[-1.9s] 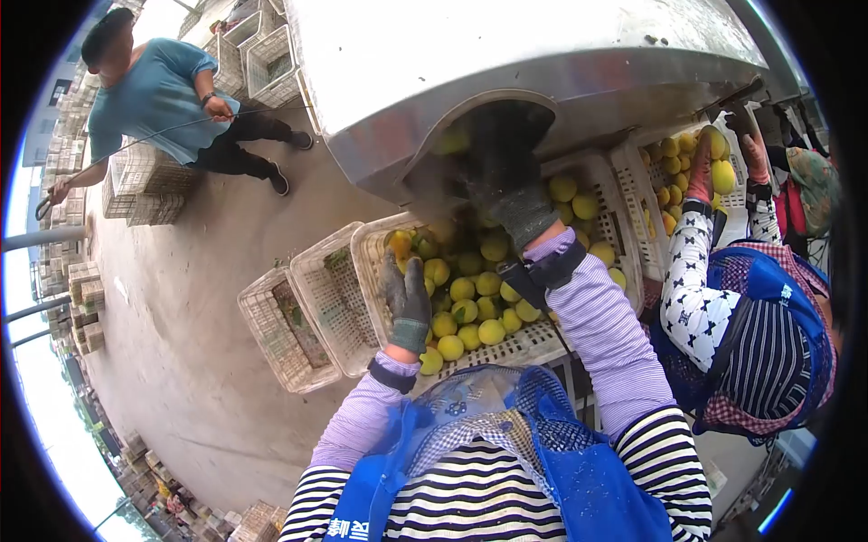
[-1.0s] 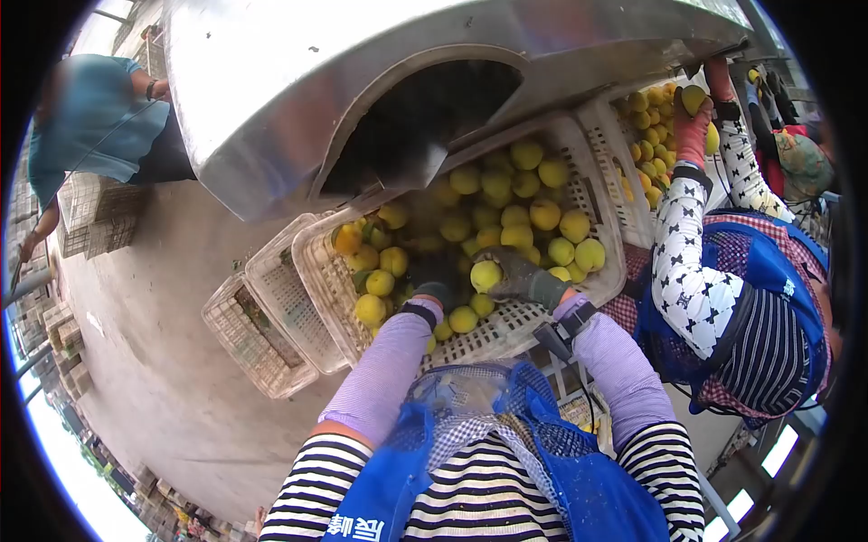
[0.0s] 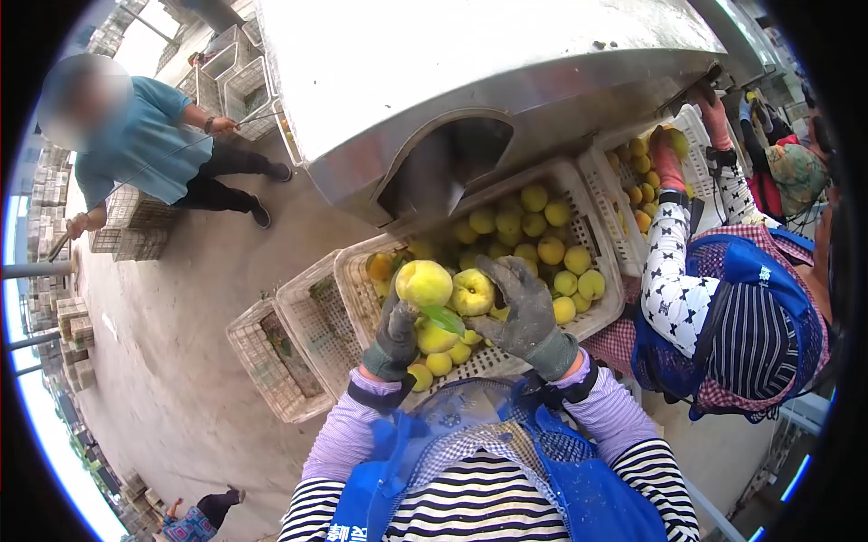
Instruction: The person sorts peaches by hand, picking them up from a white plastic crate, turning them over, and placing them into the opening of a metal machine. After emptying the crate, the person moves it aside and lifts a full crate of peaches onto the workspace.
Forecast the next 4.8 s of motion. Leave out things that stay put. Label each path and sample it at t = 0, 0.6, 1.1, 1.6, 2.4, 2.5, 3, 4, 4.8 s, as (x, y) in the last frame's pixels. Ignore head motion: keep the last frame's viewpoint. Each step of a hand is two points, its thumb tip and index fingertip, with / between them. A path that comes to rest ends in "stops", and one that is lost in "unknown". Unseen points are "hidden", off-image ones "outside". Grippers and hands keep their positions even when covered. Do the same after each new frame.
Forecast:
yellow-green peach: (472, 291) (425, 156) hidden hidden hidden hidden hidden hidden hidden
yellow-green peach: (423, 285) (405, 271) (448, 293) (425, 181) hidden hidden hidden hidden hidden
yellow-green peach: (437, 332) (408, 323) (426, 338) (408, 311) (452, 266) (454, 257) hidden hidden hidden
yellow peach: hidden hidden hidden hidden hidden hidden hidden (443, 322) (411, 273)
left hand: (402, 298)/(425, 272) (397, 295)/(401, 256) (418, 293)/(439, 257) (403, 292)/(393, 259) (428, 271)/(432, 249) (423, 262)/(427, 242) (450, 276)/(436, 262) (437, 282)/(451, 270) (392, 270)/(406, 250)
right hand: (465, 317)/(482, 257) (420, 207)/(439, 150) (449, 333)/(442, 248) (412, 203)/(437, 162) (445, 298)/(465, 232) (445, 287)/(468, 225) (481, 191)/(489, 178) (466, 318)/(474, 248) (417, 223)/(438, 174)

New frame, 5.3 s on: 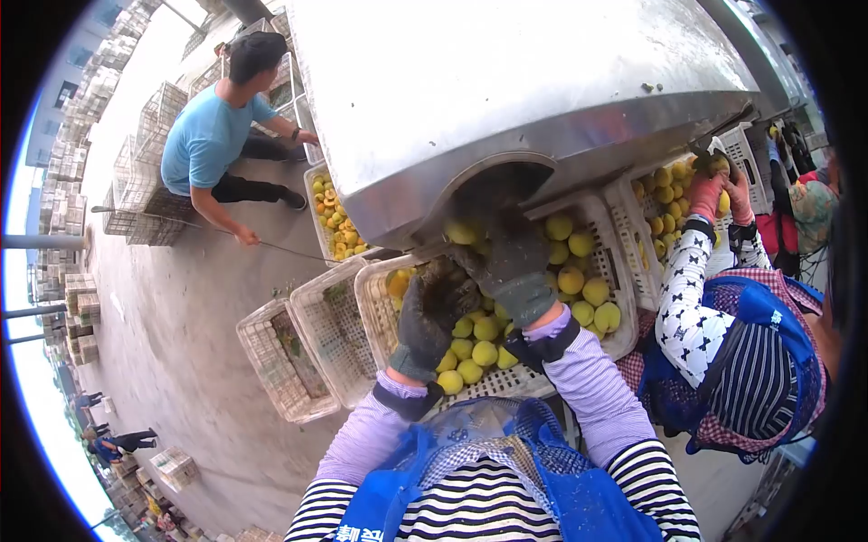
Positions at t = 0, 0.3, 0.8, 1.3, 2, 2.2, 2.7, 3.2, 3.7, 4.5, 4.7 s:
yellow-green peach: hidden hidden hidden (485, 300) (457, 246) hidden hidden hidden hidden hidden hidden
yellow-green peach: hidden hidden hidden (470, 339) (446, 348) (437, 348) (462, 315) (475, 256) hidden hidden hidden
left hand: (420, 275)/(450, 262) (476, 301)/(466, 286) (496, 296)/(499, 274) (463, 313)/(475, 293) (437, 323)/(444, 305) (431, 329)/(435, 309) (429, 299)/(455, 287) (438, 263)/(452, 250) (492, 281)/(485, 262) (553, 245)/(553, 227) (514, 273)/(513, 258)
right hand: (453, 246)/(478, 208) (521, 240)/(528, 215) (547, 233)/(557, 217) (494, 326)/(498, 271) (445, 256)/(469, 219) (439, 248)/(457, 217) (452, 347)/(474, 281) (463, 285)/(496, 226) (546, 247)/(553, 223) (565, 276)/(575, 251) (557, 297)/(562, 263)

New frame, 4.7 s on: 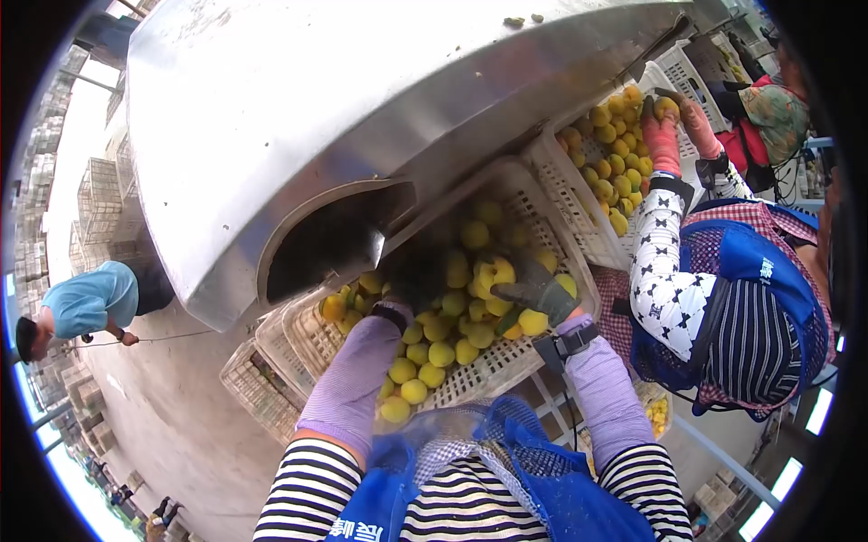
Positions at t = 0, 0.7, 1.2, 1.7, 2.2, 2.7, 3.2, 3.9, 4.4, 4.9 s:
yellow peach: (494, 276) (369, 304) hidden hidden hidden hidden hidden hidden hidden hidden
yellow-green peach: hidden (382, 361) (356, 354) (365, 340) hidden hidden hidden hidden hidden hidden
orange-blushed peach: hidden hidden hidden hidden hidden hidden (403, 344) (350, 314) (371, 283) hidden
left hand: (444, 274)/(441, 256) (361, 325)/(365, 299) (340, 344)/(337, 314) (325, 334)/(366, 305) (384, 302)/(375, 287) (459, 274)/(457, 257) (386, 304)/(401, 282) (328, 306)/(344, 281) (313, 313)/(346, 277) (421, 316)/(408, 297)
right hand: (492, 294)/(493, 252) (363, 332)/(380, 269) (338, 252)/(343, 203) (369, 363)/(368, 309) (380, 238)/(381, 219) (464, 233)/(461, 213) (406, 327)/(417, 264) (341, 251)/(351, 202) (368, 302)/(372, 246) (434, 274)/(431, 248)

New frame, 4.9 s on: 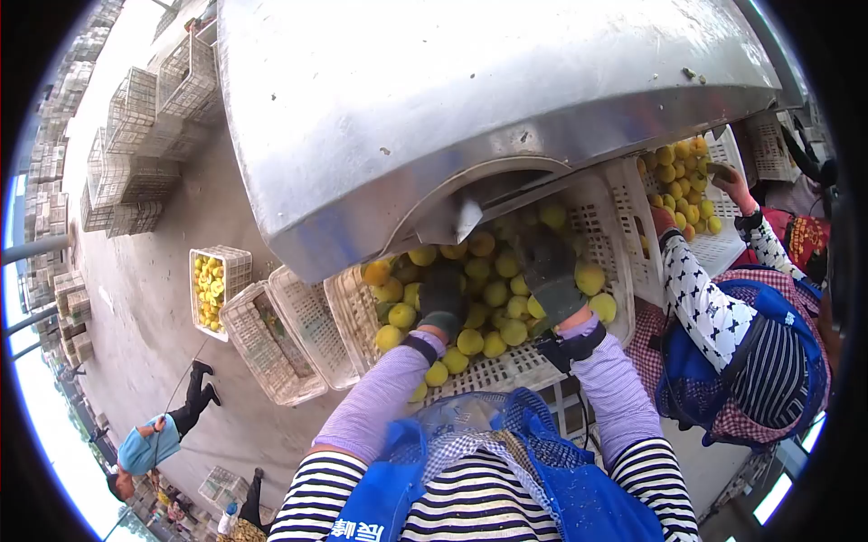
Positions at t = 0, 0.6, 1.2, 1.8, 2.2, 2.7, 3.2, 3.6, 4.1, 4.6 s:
yellow peach: hidden (495, 285) (480, 352) hidden hidden hidden hidden hidden hidden hidden
yellow peach: hidden hidden (421, 367) (389, 320) (439, 317) (443, 275) (436, 288) (438, 255) hidden hidden
yellow-green peach: hidden hidden (430, 406) (398, 378) (429, 378) (433, 346) (415, 350) (423, 326) (405, 312) (433, 239)
left hand: (465, 291)/(456, 268) (476, 276)/(465, 252) (394, 403)/(430, 334) (369, 358)/(390, 294) (411, 334)/(443, 281) (413, 294)/(424, 250) (399, 314)/(407, 258) (400, 280)/(418, 250) (410, 303)/(409, 267) (370, 305)/(386, 270)
right hand: (508, 245)/(513, 217) (492, 296)/(497, 264) (462, 375)/(496, 321) (417, 229)/(443, 163) (439, 366)/(455, 263) (435, 306)/(468, 239) (456, 296)/(449, 279) (421, 291)/(451, 224) (408, 225)/(431, 169) (424, 261)/(452, 208)

